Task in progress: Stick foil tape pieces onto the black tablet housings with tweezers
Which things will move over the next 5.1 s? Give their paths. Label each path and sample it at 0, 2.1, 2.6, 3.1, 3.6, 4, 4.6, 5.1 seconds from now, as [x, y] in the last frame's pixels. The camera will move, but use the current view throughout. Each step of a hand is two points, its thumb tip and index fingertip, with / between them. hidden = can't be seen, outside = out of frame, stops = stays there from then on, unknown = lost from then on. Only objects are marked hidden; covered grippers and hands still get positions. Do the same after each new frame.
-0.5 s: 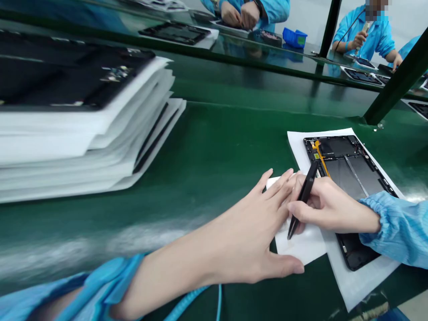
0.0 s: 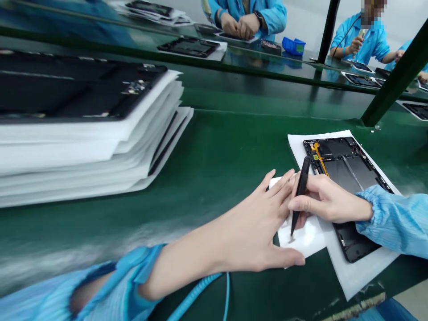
black tweezers: [300, 193] [406, 250] [392, 241] [395, 241] [392, 243] [390, 243] [406, 263] [400, 258]
T-shaped foil tape piece: [292, 240] [347, 239] [342, 239] [345, 240] [347, 243] stops
right hand: [275, 205]/[288, 206] [371, 233]/[381, 254] [360, 231]/[366, 251] [363, 229]/[371, 253] [363, 229]/[373, 262] [361, 228]/[372, 262] [361, 242]/[375, 268] [359, 245]/[368, 263]

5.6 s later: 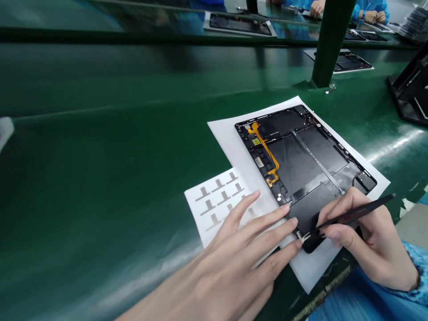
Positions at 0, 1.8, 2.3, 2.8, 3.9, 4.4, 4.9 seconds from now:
black tweezers: [350, 215] hidden [353, 201] [354, 207] [264, 109] hidden hidden
black tablet housing on white liner: [304, 171] hidden [230, 84] [157, 58] hidden hidden hidden
black tablet housing on white liner: [344, 61] [344, 61] [344, 61] [344, 61] [344, 61] [292, 61] [282, 61]

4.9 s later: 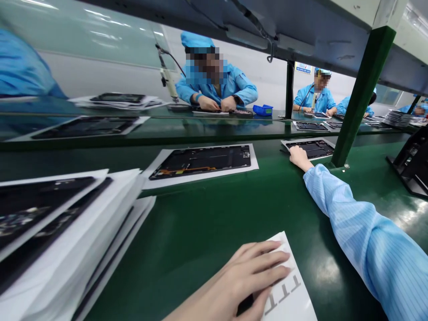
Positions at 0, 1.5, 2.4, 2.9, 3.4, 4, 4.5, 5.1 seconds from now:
black tweezers: hidden [384, 243] [307, 260] [305, 258] [300, 260] [294, 259] [294, 264] [404, 283]
black tablet housing on white liner: [311, 149] [337, 235] stops
white sheet of foil tape pieces: [282, 285] outside outside stops
T-shaped foil tape piece: hidden hidden outside outside outside outside outside [360, 318]
left hand: [265, 290]/[295, 277] outside/[300, 274] outside/[301, 283] outside/[303, 285] outside/[305, 283] outside/[302, 282] outside/[300, 274] outside
right hand: [288, 158]/[291, 152] [360, 240]/[365, 274] [280, 285]/[300, 279] [283, 281]/[300, 281] [274, 284]/[298, 283] [271, 285]/[292, 287] [269, 294]/[295, 294] [381, 282]/[399, 298]

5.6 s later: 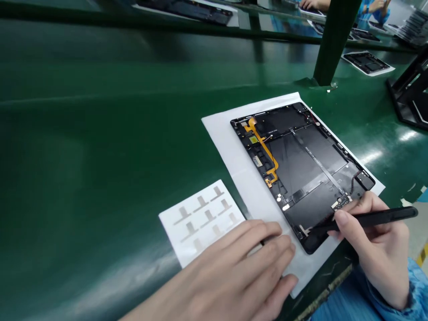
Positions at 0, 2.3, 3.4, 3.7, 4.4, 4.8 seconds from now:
black tweezers: [366, 219] [357, 220] [365, 233] [363, 231] [351, 217] [355, 213]
right hand: [331, 211]/[343, 230] [321, 217]/[337, 239] [320, 232]/[333, 248] [324, 232]/[335, 249] [320, 229]/[330, 233] [325, 223]/[333, 226]

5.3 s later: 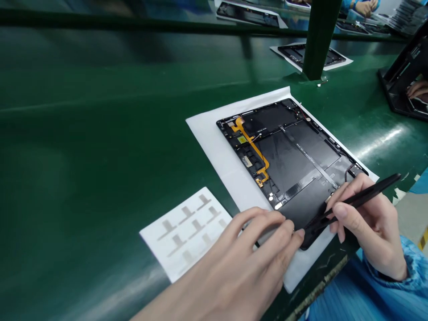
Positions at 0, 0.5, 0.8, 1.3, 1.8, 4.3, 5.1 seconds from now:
black tweezers: [354, 202] [359, 197] [347, 203] [345, 214] [350, 211] [384, 202] [298, 194]
black tablet housing on white liner: [291, 165] [291, 165] [297, 168] [270, 133] hidden outside outside
black tablet housing on white liner: [314, 56] [314, 56] [314, 56] [314, 56] [314, 56] [313, 170] [297, 170]
white sheet of foil tape pieces: [191, 241] [191, 241] [191, 241] [191, 241] [191, 241] [221, 229] [223, 236]
left hand: [277, 256]/[302, 238] [256, 118]/[254, 96] [236, 104]/[229, 108] [193, 55]/[195, 60] unknown
right hand: [329, 204]/[336, 213] [341, 195]/[341, 204] [333, 201]/[331, 208] [353, 202]/[350, 211] [348, 199]/[345, 214] [373, 203]/[372, 202] unknown

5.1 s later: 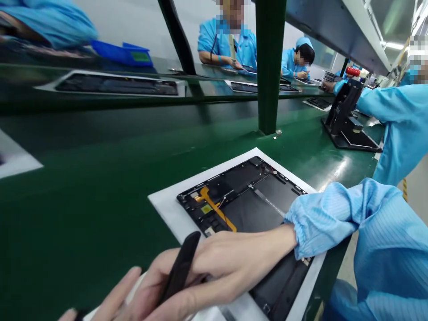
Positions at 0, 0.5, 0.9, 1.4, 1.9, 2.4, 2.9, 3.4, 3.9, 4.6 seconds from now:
black tweezers: [263, 255] [184, 280] [181, 284] [182, 276] [174, 280] [216, 274] [326, 266] [329, 277] [327, 282] [318, 280]
T-shaped foil tape piece: hidden hidden hidden outside outside outside [277, 307] [277, 311] [274, 311] [272, 313]

